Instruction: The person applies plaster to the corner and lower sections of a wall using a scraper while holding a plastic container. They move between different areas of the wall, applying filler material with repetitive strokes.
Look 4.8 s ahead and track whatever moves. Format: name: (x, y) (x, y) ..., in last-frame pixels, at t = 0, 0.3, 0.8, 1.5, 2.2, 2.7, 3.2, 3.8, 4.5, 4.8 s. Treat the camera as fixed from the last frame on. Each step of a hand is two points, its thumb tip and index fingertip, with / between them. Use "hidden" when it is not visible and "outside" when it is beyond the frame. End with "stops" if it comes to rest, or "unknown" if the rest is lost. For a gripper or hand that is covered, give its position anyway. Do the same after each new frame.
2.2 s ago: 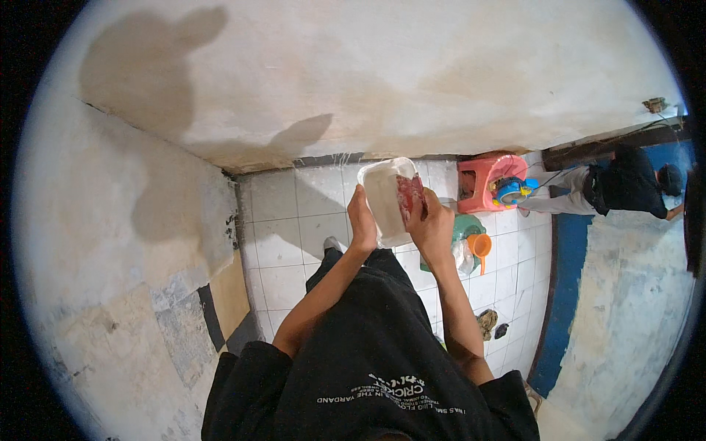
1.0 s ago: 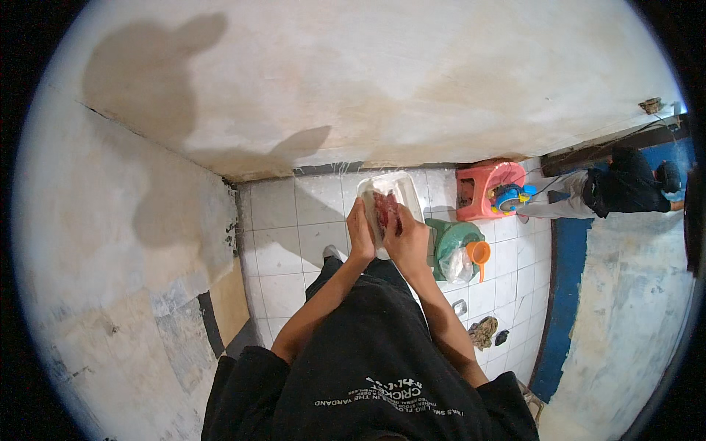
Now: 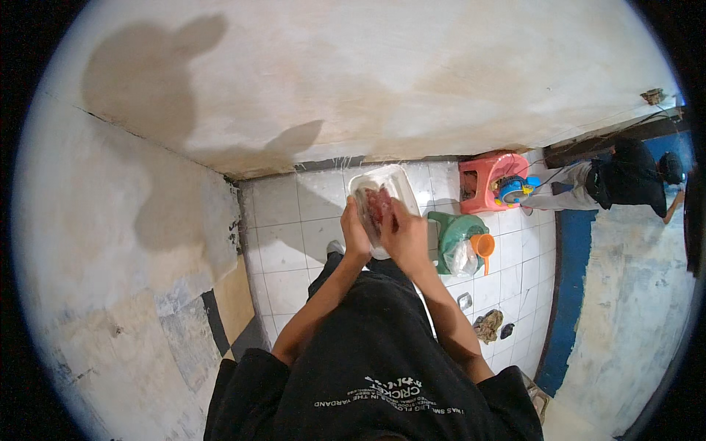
white plastic plaster container: (385, 207) (387, 206) (382, 207) (385, 208) (383, 208) (381, 207) (384, 206) (392, 215) (387, 226) (378, 225)
red plastic scraper: (377, 206) (380, 206) (377, 204) (390, 200) (387, 206) (387, 202) (387, 203) (389, 213) (383, 225) (382, 222)
left hand: (349, 199)/(370, 193) (352, 196)/(373, 192) (347, 198)/(368, 193) (355, 196)/(370, 192) (352, 196)/(369, 192) (349, 194)/(367, 191) (354, 195)/(372, 192) (362, 204)/(377, 201) (359, 217)/(374, 213) (350, 216)/(365, 212)
right hand: (389, 206)/(390, 200) (389, 211)/(391, 207) (386, 207)/(389, 200) (400, 201)/(402, 200) (396, 208)/(396, 202) (394, 205)/(396, 201) (395, 205)/(397, 201) (398, 216)/(401, 210) (391, 225)/(393, 226) (388, 220)/(391, 218)

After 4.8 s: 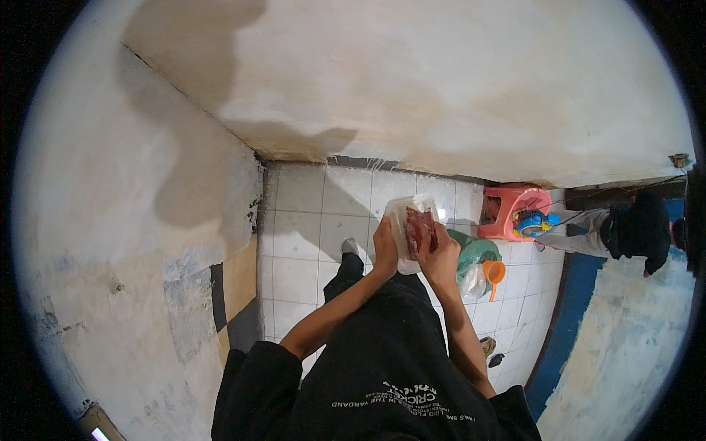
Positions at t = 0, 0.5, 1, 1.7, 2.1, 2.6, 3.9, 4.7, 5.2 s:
white plastic plaster container: (410, 232) (397, 236) (403, 226) (396, 220) (374, 212) (311, 209) (275, 188) (281, 192) (277, 195)
red plastic scraper: (419, 229) (409, 232) (409, 225) (408, 213) (380, 209) (297, 212) (269, 184) (278, 187) (280, 187)
left hand: (385, 218)/(400, 217) (372, 226)/(389, 224) (376, 215)/(393, 213) (366, 210)/(382, 207) (341, 204)/(360, 199) (278, 203)/(300, 199) (257, 187)/(267, 185) (263, 189)/(270, 187) (258, 194)/(269, 192)
right hand: (426, 229)/(428, 228) (412, 233)/(416, 229) (414, 224)/(416, 218) (411, 215)/(415, 210) (385, 205)/(388, 202) (296, 208)/(305, 205) (272, 184)/(275, 184) (282, 186)/(283, 186) (286, 184)/(288, 184)

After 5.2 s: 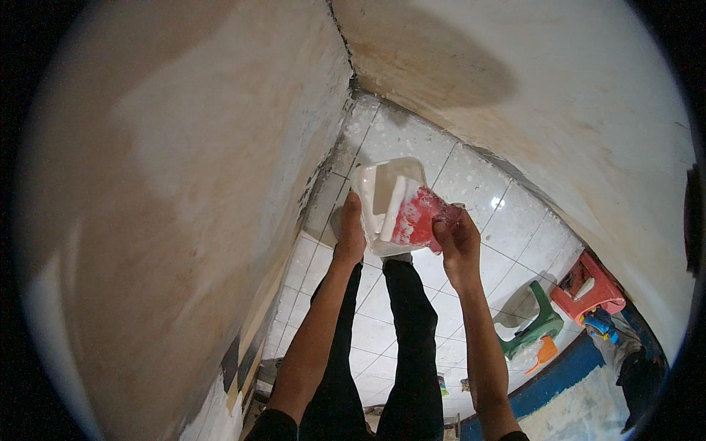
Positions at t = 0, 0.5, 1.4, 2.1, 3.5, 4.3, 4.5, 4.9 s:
white plastic plaster container: (392, 206) (347, 228) (336, 275) (349, 267) (351, 263) (351, 265) (347, 264) (354, 264)
red plastic scraper: (419, 215) (402, 160) (348, 121) (359, 101) (359, 106) (364, 120) (333, 126) (357, 96)
left hand: (350, 194)/(369, 182) (308, 215)/(331, 205) (300, 269)/(321, 256) (310, 261)/(329, 248) (311, 258)/(330, 246) (312, 259)/(330, 247) (309, 259)/(326, 247) (316, 258)/(334, 247)
right hand: (440, 221)/(438, 215) (421, 167)/(414, 159) (352, 142)/(352, 124) (358, 123)/(358, 110) (354, 125)/(357, 112) (362, 138)/(360, 130) (333, 150)/(331, 137) (355, 115)/(356, 100)

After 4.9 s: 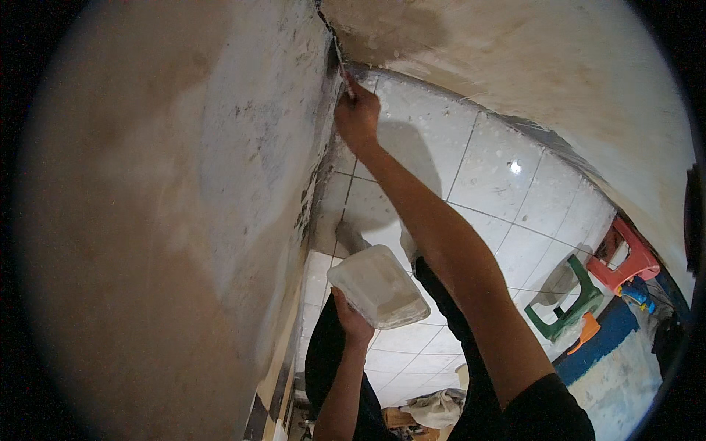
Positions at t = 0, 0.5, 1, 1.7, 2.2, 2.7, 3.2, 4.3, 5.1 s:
red plastic scraper: (344, 72) (335, 84) (338, 137) (363, 108) (354, 103) (360, 101) (348, 99) (334, 99) (331, 98)
left hand: (329, 290)/(350, 269) (325, 292)/(344, 270) (320, 296)/(339, 273) (324, 293)/(342, 272) (318, 293)/(338, 271) (324, 290)/(344, 269) (322, 290)/(341, 268) (329, 290)/(348, 269) (316, 300)/(334, 276)
right hand: (346, 98)/(343, 78) (335, 106)/(333, 83) (343, 148)/(335, 125) (363, 111)/(359, 111) (348, 102)/(351, 100) (357, 102)/(357, 106) (349, 107)/(349, 101) (329, 114)/(339, 124) (327, 120)/(327, 107)

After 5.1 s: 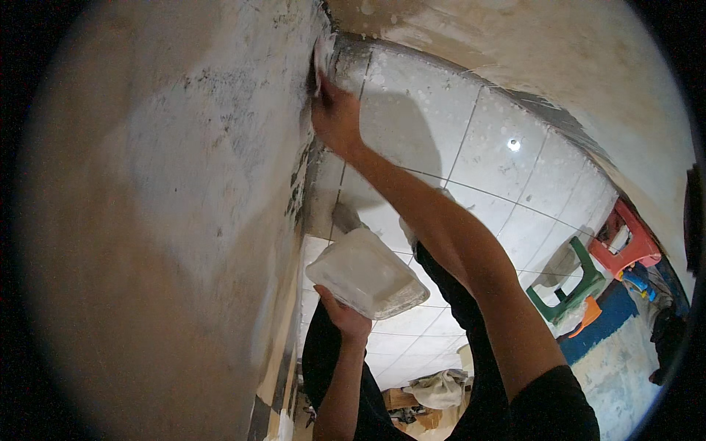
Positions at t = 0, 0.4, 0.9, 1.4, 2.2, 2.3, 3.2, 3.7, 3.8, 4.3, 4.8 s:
white plastic plaster container: (367, 275) (378, 257) (418, 236) (427, 237) (389, 253) (393, 253) (377, 266) (378, 264) (378, 262) (381, 263) (373, 272)
red plastic scraper: (321, 68) (456, 201) (459, 272) (436, 253) (383, 71) (362, 60) (351, 62) (355, 64) (339, 56) (334, 57) (292, 101)
left hand: (312, 290)/(331, 263) (320, 269)/(345, 242) (352, 249)/(375, 213) (372, 248)/(401, 215) (337, 263)/(358, 238) (341, 263)/(361, 239) (328, 278)/(346, 254) (328, 273)/(345, 252) (329, 272)/(346, 252) (332, 272)/(349, 251) (325, 279)/(345, 257)
right hand: (317, 93)/(317, 79) (474, 225)/(476, 210) (483, 300)/(476, 283) (460, 265)/(447, 249) (391, 90)/(385, 82) (359, 72)/(354, 74) (347, 80)/(346, 81) (348, 71)/(350, 77) (329, 62)/(332, 69) (329, 63)/(330, 71) (298, 129)/(299, 129)

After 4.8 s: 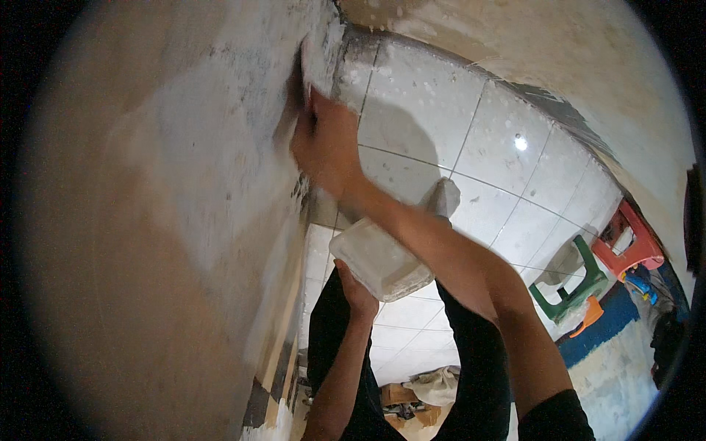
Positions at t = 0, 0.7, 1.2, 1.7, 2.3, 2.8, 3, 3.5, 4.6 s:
white plastic plaster container: (382, 258) (387, 261) (410, 274) (461, 295) (457, 298) (399, 270) (365, 286) (346, 339) (341, 334)
red plastic scraper: (308, 83) (345, 139) (405, 327) (493, 327) (462, 310) (495, 295) (434, 177) (307, 220) (341, 197)
left hand: (333, 263)/(354, 242) (356, 258)/(360, 239) (364, 274)/(386, 247) (393, 299)/(424, 256) (396, 304)/(424, 255) (335, 280)/(362, 241) (315, 292)/(337, 261) (300, 345)/(319, 317) (296, 344)/(310, 319)
right hand: (313, 110)/(313, 111) (347, 169)/(342, 165) (414, 358)/(412, 351) (517, 346)/(517, 334) (490, 318)/(484, 305) (518, 317)/(507, 300) (457, 204)/(444, 191) (313, 227)/(317, 229) (339, 209)/(337, 198)

